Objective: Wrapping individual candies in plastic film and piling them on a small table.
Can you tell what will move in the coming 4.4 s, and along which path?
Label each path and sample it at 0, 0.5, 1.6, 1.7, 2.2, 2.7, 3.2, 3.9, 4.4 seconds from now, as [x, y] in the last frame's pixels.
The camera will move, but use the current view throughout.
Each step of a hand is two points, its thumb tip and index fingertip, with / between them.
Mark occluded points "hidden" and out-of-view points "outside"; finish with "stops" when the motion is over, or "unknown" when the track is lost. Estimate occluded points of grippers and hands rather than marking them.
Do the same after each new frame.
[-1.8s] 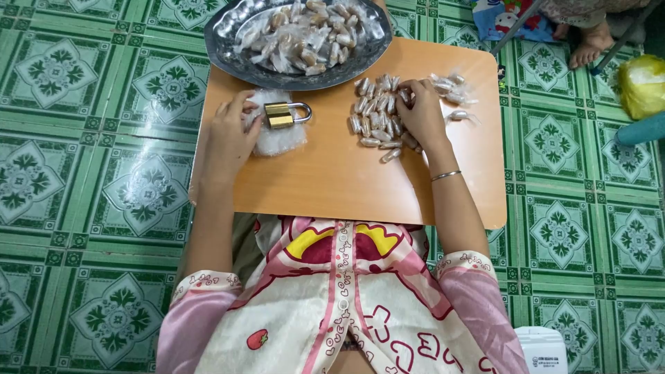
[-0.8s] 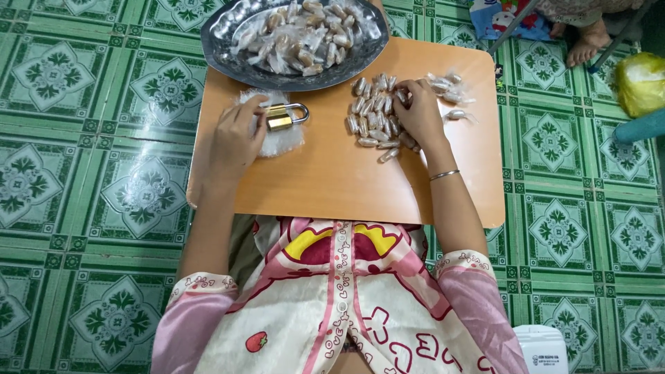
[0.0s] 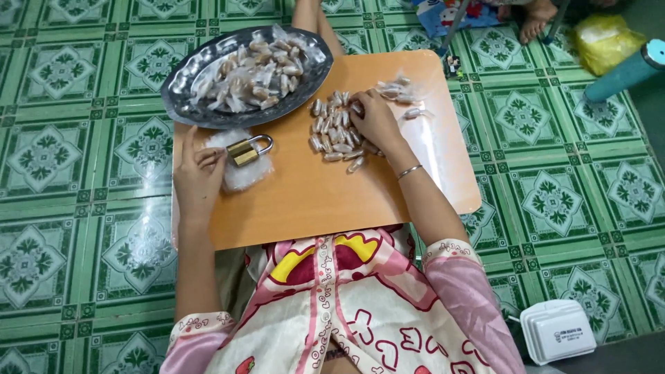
small brown oblong candy: [356, 108] [356, 108] [359, 110] [367, 107] [365, 72] [341, 90] [329, 103] stops
clear plastic film wrapper: [217, 145] [218, 143] [182, 160] [208, 123] [327, 100] [331, 97] [326, 112] [332, 116] [333, 112]
left hand: [224, 159]/[194, 125] [222, 152]/[203, 125] [152, 163]/[161, 152] [176, 136]/[185, 125] [316, 97]/[315, 71] [336, 112]/[317, 77] [329, 108]/[325, 93] [329, 112]/[328, 101] [325, 112]/[331, 105]
right hand: [353, 115]/[352, 102] [352, 115]/[353, 103] [356, 114]/[362, 112] [358, 104]/[364, 103] [368, 82]/[366, 72] [342, 102]/[342, 88] [330, 115]/[335, 93] [335, 110]/[338, 96] [337, 106]/[338, 95]

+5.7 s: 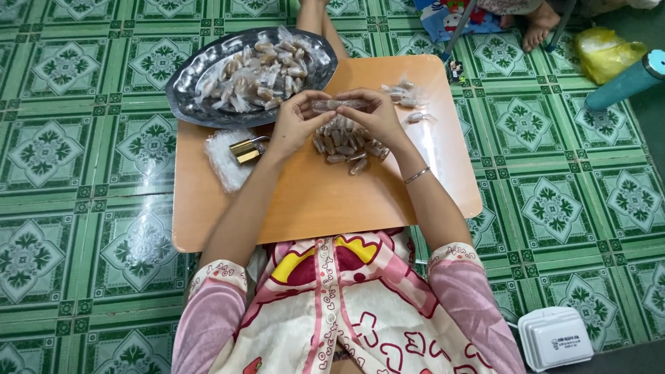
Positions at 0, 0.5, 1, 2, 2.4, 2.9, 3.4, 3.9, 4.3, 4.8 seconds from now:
small brown oblong candy: [335, 105] [333, 104] [327, 99] [324, 96] [323, 99] [321, 99] [325, 99] [324, 99] [326, 101] [335, 99]
clear plastic film wrapper: [332, 106] [331, 104] [324, 99] [321, 96] [319, 99] [318, 99] [320, 99] [320, 99] [323, 101] [340, 97]
left hand: [337, 117]/[332, 96] [335, 113]/[332, 94] [328, 109]/[326, 91] [325, 106]/[326, 95] [323, 103]/[322, 91] [322, 103]/[321, 94] [324, 106]/[320, 93] stops
right hand: [335, 111]/[338, 95] [335, 112]/[337, 95] [333, 106]/[335, 93] [331, 108]/[332, 97] [333, 110]/[331, 95] [333, 112]/[331, 99] [331, 113]/[336, 111] [332, 109]/[334, 104] [332, 109]/[333, 103] [345, 100]/[338, 91]

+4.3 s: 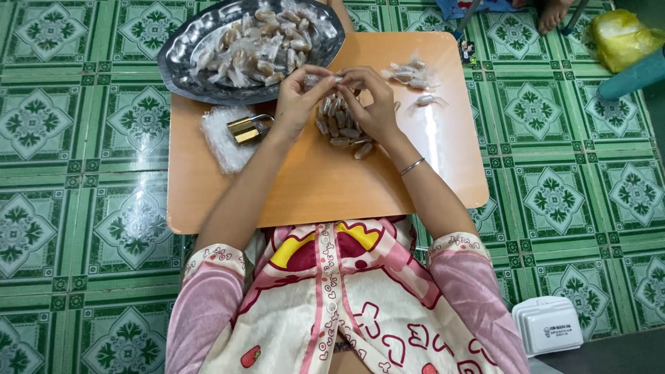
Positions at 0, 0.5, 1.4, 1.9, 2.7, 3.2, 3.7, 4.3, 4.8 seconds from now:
small brown oblong candy: [334, 80] [343, 77] [348, 77] [409, 177] [340, 16] [432, 188] [335, 64] [368, 89] [432, 228]
clear plastic film wrapper: [330, 80] [348, 75] [353, 72] [411, 175] [360, 1] [470, 171] [357, 56] [380, 90] [443, 237]
left hand: [331, 82]/[330, 75] [333, 88]/[335, 73] [338, 91]/[348, 92] [402, 197]/[405, 224] [327, 31]/[324, 35] [390, 194]/[416, 202] [305, 85]/[307, 93] [336, 84]/[329, 85] [382, 195]/[406, 203]
right hand: [339, 89]/[341, 82] [353, 79]/[346, 69] [363, 71]/[354, 61] [430, 174]/[421, 169] [354, 15]/outside [461, 183]/[472, 185] [369, 68]/[374, 32] [350, 100]/[375, 79] [414, 217]/[417, 222]

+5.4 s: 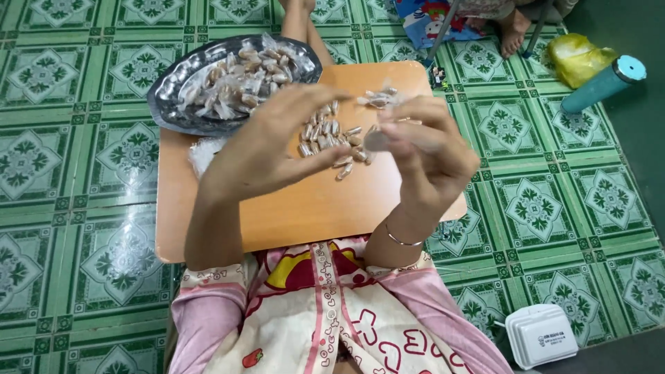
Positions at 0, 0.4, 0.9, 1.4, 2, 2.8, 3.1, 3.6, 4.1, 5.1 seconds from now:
small brown oblong candy: [378, 140] [339, 135] [358, 113] [378, 115] [400, 181] [364, 132] [370, 134] [401, 195] [443, 300] [391, 77]
clear plastic film wrapper: [393, 138] [330, 146] [368, 115] [388, 115] [413, 181] [378, 128] [384, 127] [412, 197] [455, 302] [396, 78]
left hand: [349, 155]/[349, 93] [336, 156]/[330, 140] [332, 97]/[339, 90] [354, 117]/[359, 98] [369, 184]/[392, 192] [344, 135]/[343, 125] [353, 127]/[342, 121] [372, 200]/[393, 193] [394, 331]/[419, 274] [312, 129]/[316, 111]
right hand: [389, 144]/[387, 129] [363, 176]/[362, 89] [381, 124]/[383, 102] [406, 123]/[408, 109] [448, 189]/[445, 188] [390, 134]/[398, 122] [389, 139]/[406, 125] [420, 198]/[435, 197] [483, 278]/[488, 288] [398, 78]/[403, 77]

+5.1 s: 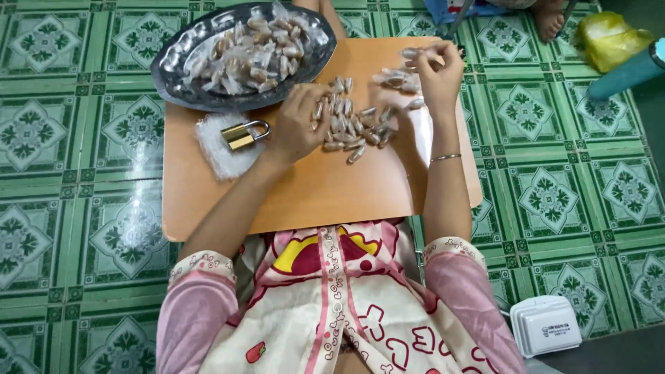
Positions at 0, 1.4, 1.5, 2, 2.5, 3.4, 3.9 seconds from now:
small brown oblong candy: hidden [352, 91] [352, 91] [352, 91] [352, 91] [358, 70] [337, 82]
clear plastic film wrapper: hidden hidden hidden [211, 127] [210, 126] [302, 56] [323, 90]
left hand: [324, 109]/[329, 90] [212, 136]/[202, 122] [210, 130]/[196, 114] [212, 130]/[211, 123] [205, 134]/[201, 128] [282, 51]/[275, 42] [311, 84]/[306, 78]
right hand: [419, 53]/[426, 53] [354, 97]/[353, 88] [354, 97]/[353, 88] [352, 97]/[351, 89] [353, 97]/[352, 89] [363, 77]/[358, 69] [337, 89]/[335, 78]

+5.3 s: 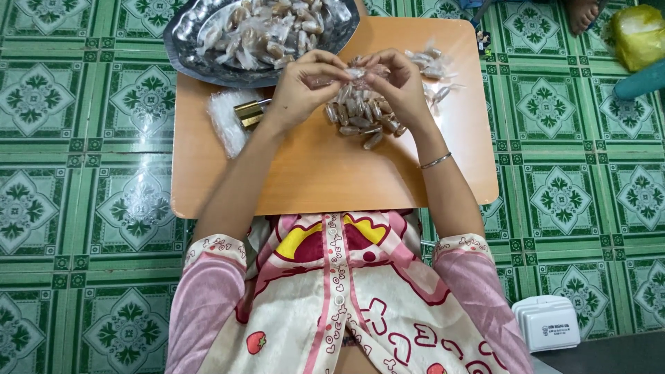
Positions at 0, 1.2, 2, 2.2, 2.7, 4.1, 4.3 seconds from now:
small brown oblong candy: [355, 73] [351, 76] [348, 74] [346, 71] [342, 69] [342, 64] [345, 71]
clear plastic film wrapper: [351, 82] [346, 79] [345, 76] [341, 71] [334, 68] [332, 62] [335, 72]
left hand: [340, 85]/[350, 79] [345, 86]/[348, 71] [345, 86]/[341, 66] [348, 83]/[341, 65] [338, 75]/[334, 58] [341, 76]/[338, 47] [340, 79]/[343, 67]
right hand: [365, 78]/[369, 66] [357, 83]/[356, 68] [355, 85]/[355, 68] [357, 82]/[360, 64] [355, 75]/[354, 69] [351, 80]/[354, 65] [353, 82]/[354, 70]

